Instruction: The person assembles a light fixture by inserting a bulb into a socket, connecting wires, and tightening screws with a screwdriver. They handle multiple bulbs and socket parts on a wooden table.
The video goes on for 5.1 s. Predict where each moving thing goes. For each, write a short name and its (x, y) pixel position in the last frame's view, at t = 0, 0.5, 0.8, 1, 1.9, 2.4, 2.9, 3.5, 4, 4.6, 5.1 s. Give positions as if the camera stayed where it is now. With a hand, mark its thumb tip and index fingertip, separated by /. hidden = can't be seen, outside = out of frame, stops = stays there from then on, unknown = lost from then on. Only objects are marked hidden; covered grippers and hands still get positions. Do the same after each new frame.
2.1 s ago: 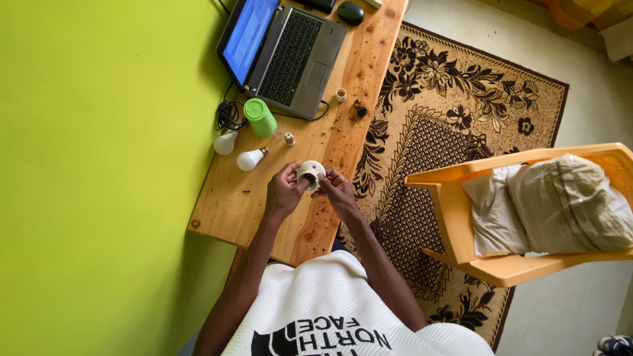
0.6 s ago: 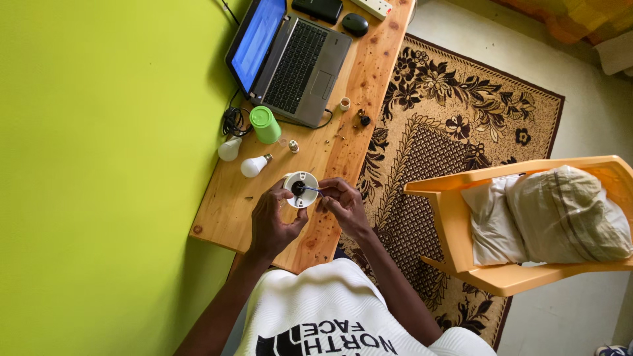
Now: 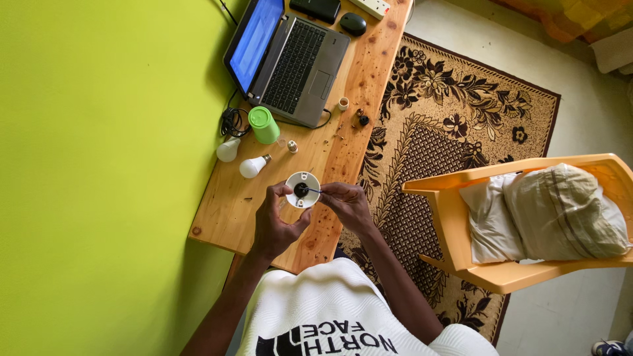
white lamp holder socket: (303, 190) (297, 199) (299, 201) (303, 199) (289, 246) (228, 236) (224, 221) (210, 220) (222, 220) (218, 221) (211, 220)
thin blue and white wire: (315, 191) (312, 191) (317, 198) (318, 200) (258, 219) (229, 228) (251, 256) (248, 263) (195, 257) (210, 266) (210, 266)
left hand: (308, 210)/(289, 189) (297, 190)/(296, 189) (296, 182)/(296, 202) (302, 185)/(301, 203) (286, 248)/(288, 230) (223, 244)/(225, 229) (223, 226)/(215, 216) (206, 226)/(205, 218) (208, 242)/(208, 238) (218, 233)/(206, 211) (213, 230)/(200, 212)
right hand: (320, 197)/(317, 191) (311, 200)/(311, 183) (305, 221)/(315, 193) (308, 215)/(318, 196) (293, 248)/(289, 230) (249, 243)/(254, 224) (226, 243)/(225, 234) (219, 240)/(236, 220) (226, 230)/(231, 214) (232, 230)/(230, 210) (242, 220)/(246, 212)

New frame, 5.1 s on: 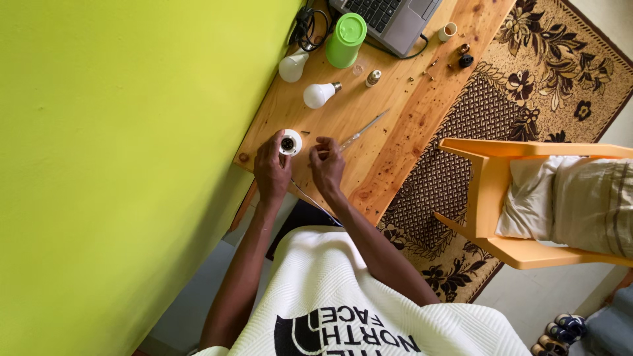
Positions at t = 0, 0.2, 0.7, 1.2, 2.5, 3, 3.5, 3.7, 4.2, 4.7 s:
white lamp holder socket: (289, 142) (287, 141) (289, 142) (294, 137) (386, 105) (385, 104) (373, 101) (373, 105) (323, 110) (315, 113)
white LED bulb: (319, 94) (319, 94) (319, 94) (347, 101) (422, 133) (427, 127) (426, 124) (422, 121) (406, 106) (353, 72)
thin blue and white wire: (313, 201) (313, 201) (313, 201) (323, 209) (404, 187) (416, 188) (432, 185) (430, 191) (387, 176) (375, 171)
clear-handled tester screwdriver: (360, 133) (360, 133) (360, 133) (325, 100) (361, 60) stops
left hand: (287, 153)/(280, 130) (288, 153)/(277, 129) (293, 152)/(269, 129) (306, 138)/(281, 122) (386, 116)/(384, 96) (384, 119)/(384, 98) (376, 114)/(374, 95) (376, 117)/(370, 99) (325, 115)/(321, 107) (314, 121)/(310, 111)
right hand: (314, 148)/(318, 140) (315, 140)/(317, 134) (317, 112)/(314, 75) (355, 101)/(350, 86) (411, 146)/(432, 119) (408, 138)/(441, 108) (406, 144)/(435, 104) (408, 130)/(407, 114) (390, 115)/(405, 98) (343, 88)/(359, 55)

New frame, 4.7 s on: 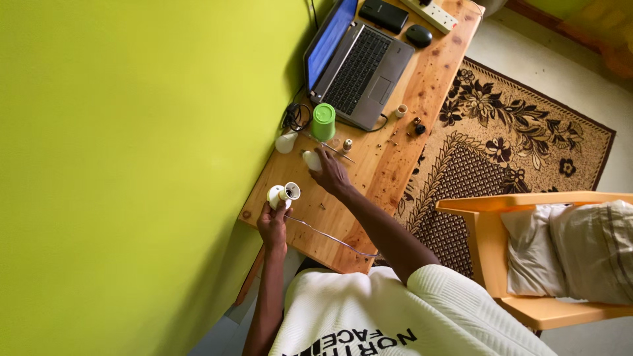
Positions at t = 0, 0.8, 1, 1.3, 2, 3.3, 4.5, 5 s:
white lamp holder socket: (283, 195) (288, 193) (288, 190) (301, 181) (325, 182) (328, 185) (323, 191) (319, 189)
white LED bulb: (312, 160) (296, 173) stops
small cylindrical corn bulb: (347, 145) (342, 147) (354, 149) (345, 177) (348, 188) (346, 194) (343, 185) (341, 186)
thin blue and white wire: (326, 235) (325, 236) (328, 237) (330, 232) (342, 234) (344, 234) (332, 243) (333, 242)
left hand: (282, 201)/(279, 194) (286, 198)/(287, 193) (285, 197)/(286, 190) (299, 187)/(300, 182) (323, 187)/(324, 177) (326, 190)/(327, 183) (321, 190)/(320, 189) (316, 188)/(315, 185)
right hand: (308, 173)/(316, 147) (336, 152)/(344, 143) (350, 146)/(351, 142) (349, 177)/(343, 170) (345, 198)/(342, 183) (346, 197)/(350, 191) (343, 191)/(332, 182) (341, 193)/(331, 180)

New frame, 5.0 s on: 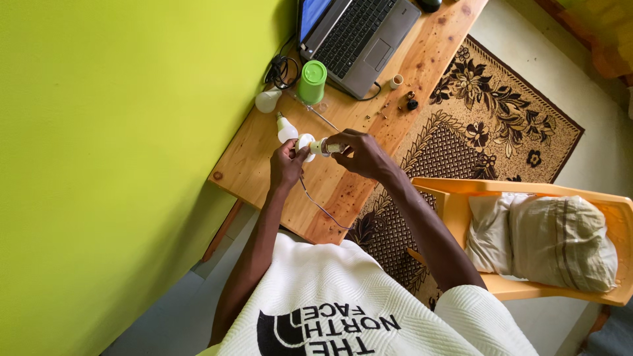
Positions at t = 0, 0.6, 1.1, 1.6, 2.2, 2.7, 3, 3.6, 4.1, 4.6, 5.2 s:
white lamp holder socket: (311, 147) (315, 151) (303, 163) (288, 184) (260, 193) (234, 175) (225, 172) (227, 166) (226, 167) (228, 172) (221, 165)
small cylindrical corn bulb: (333, 148) (338, 152) (349, 108) (321, 100) stops
thin blue and white wire: (318, 205) (321, 204) (320, 213) (308, 226) (272, 235) (281, 237) (266, 226) (251, 210) (251, 210) (251, 210) (209, 203)
left hand: (307, 147)/(306, 143) (314, 151)/(312, 145) (298, 166)/(295, 158) (283, 191)/(281, 182) (254, 199)/(254, 189) (223, 174)/(224, 168) (213, 167)/(214, 160) (214, 165)/(213, 159) (204, 170)/(202, 163) (202, 159)/(203, 157) (193, 192)/(204, 190)
right hand: (334, 155)/(326, 140) (335, 161)/(331, 148) (345, 114)/(348, 103) (343, 128)/(349, 118) (260, 204)/(271, 187) (227, 190)/(241, 176) (212, 183)/(236, 176) (220, 178)/(241, 168) (229, 168)/(242, 164) (237, 173)/(235, 165) (226, 168)/(225, 158)

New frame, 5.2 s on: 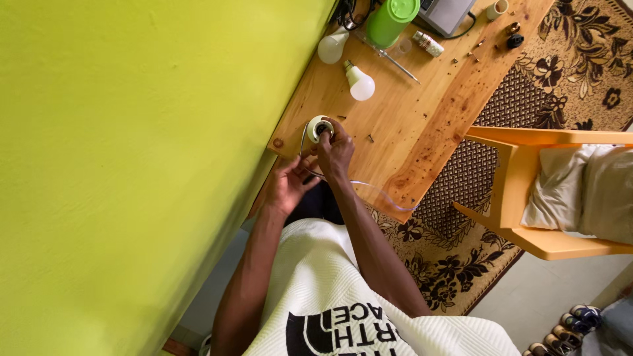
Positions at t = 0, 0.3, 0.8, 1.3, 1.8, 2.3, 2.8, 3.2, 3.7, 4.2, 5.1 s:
white lamp holder socket: (320, 129) (320, 130) (319, 128) (325, 129) (325, 126) (329, 124) (328, 122) (326, 121) (326, 116) (324, 112) (324, 110)
thin blue and white wire: (316, 173) (286, 148) (290, 134) hidden hidden hidden (278, 132) stops
small dark screw: (341, 117) (341, 117) (341, 117) (341, 117) (341, 117) (341, 117) (341, 117) (341, 117) (333, 114) (329, 115) (326, 112)
left hand: (295, 159)/(304, 156) (273, 165)/(269, 156) (250, 206)/(243, 204) (317, 122)/(317, 113) (320, 120)/(321, 116) (324, 118)/(325, 116) (323, 116)/(325, 115) (320, 116)/(323, 116) (318, 114)/(321, 110) (318, 108)/(320, 106) (319, 104)/(321, 103)
right hand: (327, 131)/(323, 119) (325, 130)/(323, 119) (325, 129)/(322, 118) (322, 126)/(330, 118) (328, 136)/(334, 128) (329, 137)/(335, 131) (328, 136)/(335, 130) (326, 135)/(333, 128) (338, 116)/(342, 106) (336, 115)/(335, 113) (330, 99)/(329, 108)

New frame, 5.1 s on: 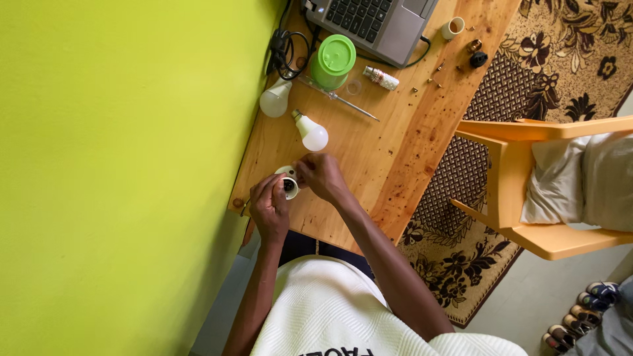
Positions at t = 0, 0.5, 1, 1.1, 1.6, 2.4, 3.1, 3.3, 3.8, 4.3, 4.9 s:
white lamp holder socket: (287, 183) (287, 182) (286, 183) (287, 182) (291, 181) (295, 180) (294, 176) (294, 173) (295, 167) (299, 175) (296, 168)
left hand: (280, 181)/(283, 175) (280, 181)/(284, 174) (279, 181)/(283, 175) (280, 183)/(283, 176) (281, 180)/(285, 173) (285, 179)/(287, 170) (286, 176)/(287, 167) (291, 175)/(289, 164) (306, 181)/(283, 170) (303, 195)/(307, 168) (299, 167)/(271, 181)
right hand: (295, 162)/(297, 168) (292, 169)/(296, 166) (293, 168)/(297, 166) (292, 170)/(297, 167) (320, 166)/(320, 162) (324, 180)/(326, 182) (286, 195)/(305, 158) (289, 182)/(302, 157) stops

